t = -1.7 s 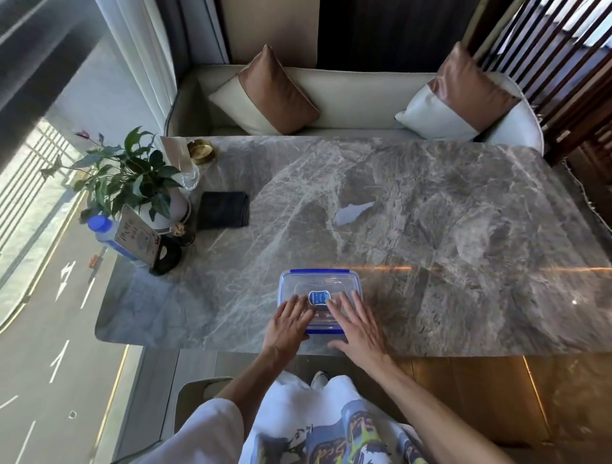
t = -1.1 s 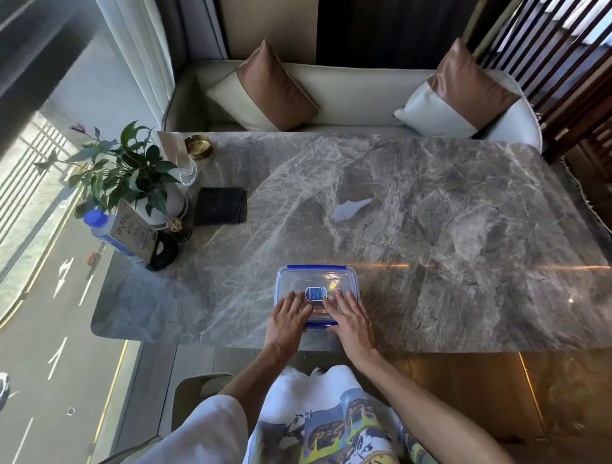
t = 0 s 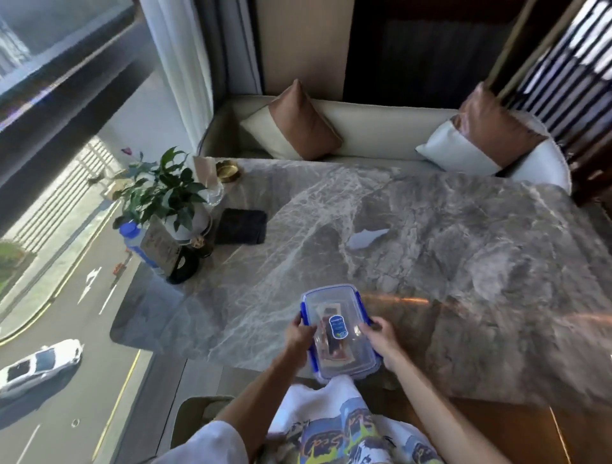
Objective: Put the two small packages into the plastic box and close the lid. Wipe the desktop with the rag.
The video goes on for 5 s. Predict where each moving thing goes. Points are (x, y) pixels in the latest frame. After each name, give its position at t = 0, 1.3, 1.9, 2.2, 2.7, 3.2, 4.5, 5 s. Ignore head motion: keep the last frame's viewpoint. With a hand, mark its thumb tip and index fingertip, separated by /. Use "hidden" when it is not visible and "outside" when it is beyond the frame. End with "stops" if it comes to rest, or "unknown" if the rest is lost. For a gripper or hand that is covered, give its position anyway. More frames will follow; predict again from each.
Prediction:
clear plastic box with blue-clip lid: (339, 331) (207, 325) (173, 319) (172, 322) (157, 313) (155, 319) stops
dark folded rag: (241, 227) (241, 227) (241, 227) (241, 227) (241, 227) (241, 227) (263, 204) (380, 242)
left hand: (318, 327)/(311, 313) (190, 331)/(174, 344) (142, 318)/(118, 325) (140, 317)/(118, 323) (156, 286)/(138, 285) (221, 214)/(226, 218) (262, 210)/(266, 205) (399, 250)/(401, 247)
right hand: (359, 328)/(367, 323) (204, 303)/(205, 291) (172, 289)/(197, 271) (180, 299)/(189, 295) (238, 271)/(240, 276) (263, 216)/(264, 219) (279, 196)/(256, 206) (424, 235)/(400, 239)

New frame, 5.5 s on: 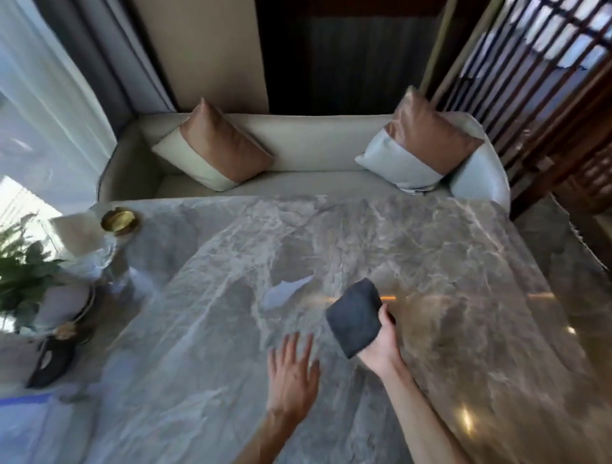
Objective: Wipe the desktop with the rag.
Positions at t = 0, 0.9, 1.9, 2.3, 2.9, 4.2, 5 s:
dark folded rag: (357, 318) (349, 259) (260, 304) (273, 318) (278, 338) (255, 289) (305, 284)
left hand: (316, 363)/(310, 338) (225, 354)/(213, 335) (226, 358)/(212, 334) (225, 359)/(213, 334) (226, 359)/(212, 335) (226, 361)/(212, 336) (227, 365)/(207, 334)
right hand: (379, 304)/(348, 306) (339, 258)/(351, 256) (234, 307)/(246, 284) (250, 330)/(250, 307) (258, 354)/(250, 333) (239, 299)/(238, 279) (288, 292)/(285, 274)

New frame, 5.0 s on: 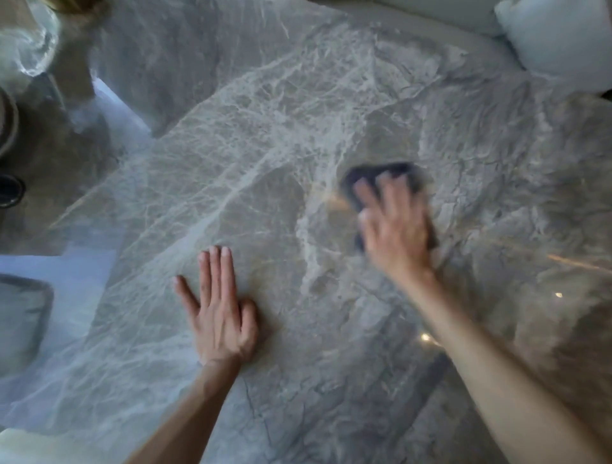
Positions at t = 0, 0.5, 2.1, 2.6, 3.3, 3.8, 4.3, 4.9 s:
dark folded rag: (387, 206) (415, 298) (452, 410) (257, 336) outside outside outside outside
left hand: (247, 304)/(221, 251) (244, 298)/(203, 254) (363, 332)/(359, 316) unknown
right hand: (361, 214)/(364, 183) (376, 283)/(379, 250) (444, 342)/(447, 336) unknown

